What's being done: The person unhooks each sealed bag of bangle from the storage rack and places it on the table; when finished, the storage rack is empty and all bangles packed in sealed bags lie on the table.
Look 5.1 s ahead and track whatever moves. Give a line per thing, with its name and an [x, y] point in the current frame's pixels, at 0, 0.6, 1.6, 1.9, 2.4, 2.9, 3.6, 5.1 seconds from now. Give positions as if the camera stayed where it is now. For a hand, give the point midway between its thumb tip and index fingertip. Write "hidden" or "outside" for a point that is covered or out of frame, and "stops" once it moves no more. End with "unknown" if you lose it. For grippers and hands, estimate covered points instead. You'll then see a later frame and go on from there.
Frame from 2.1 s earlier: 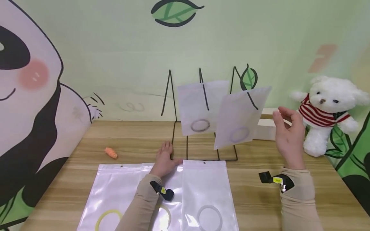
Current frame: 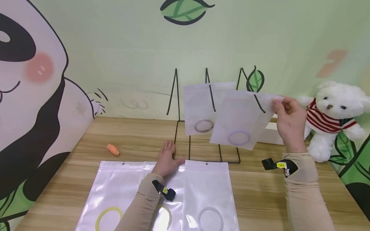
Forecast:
sealed bag with lavender bangle: [244, 119] [245, 120] [250, 123] [252, 123] [255, 126] [255, 128] [259, 132] [262, 137]
right hand: [265, 101] [267, 101] [270, 101] [271, 101] [273, 103] [275, 104] [277, 105] [281, 110]

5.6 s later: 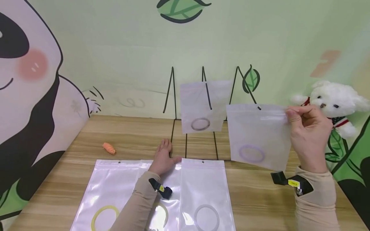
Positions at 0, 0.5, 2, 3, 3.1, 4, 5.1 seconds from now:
sealed bag with lavender bangle: [259, 137] [261, 137] [267, 155] [266, 184] [266, 187] [261, 197] [256, 199]
right hand: [279, 110] [283, 110] [284, 129] [268, 147] [267, 149] [265, 160] [252, 144]

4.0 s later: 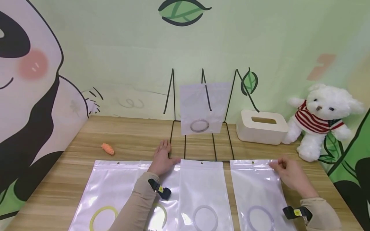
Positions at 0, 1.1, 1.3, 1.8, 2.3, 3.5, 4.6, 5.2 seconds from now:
right hand: [263, 161] [250, 145] [239, 141] [224, 121] [223, 105] [222, 93] [219, 97] [219, 98]

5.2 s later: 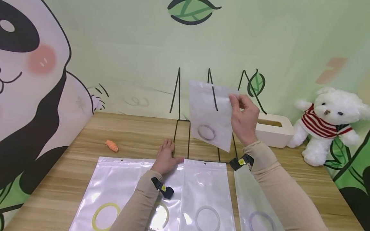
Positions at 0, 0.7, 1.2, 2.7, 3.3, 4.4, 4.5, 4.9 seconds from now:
sealed bag with dark purple bangle: [212, 114] [214, 119] [215, 123] [219, 132] [221, 136] [299, 160] [306, 167] [314, 181]
right hand: [225, 98] [227, 100] [229, 103] [233, 111] [239, 114] [322, 131] [326, 136] [324, 147]

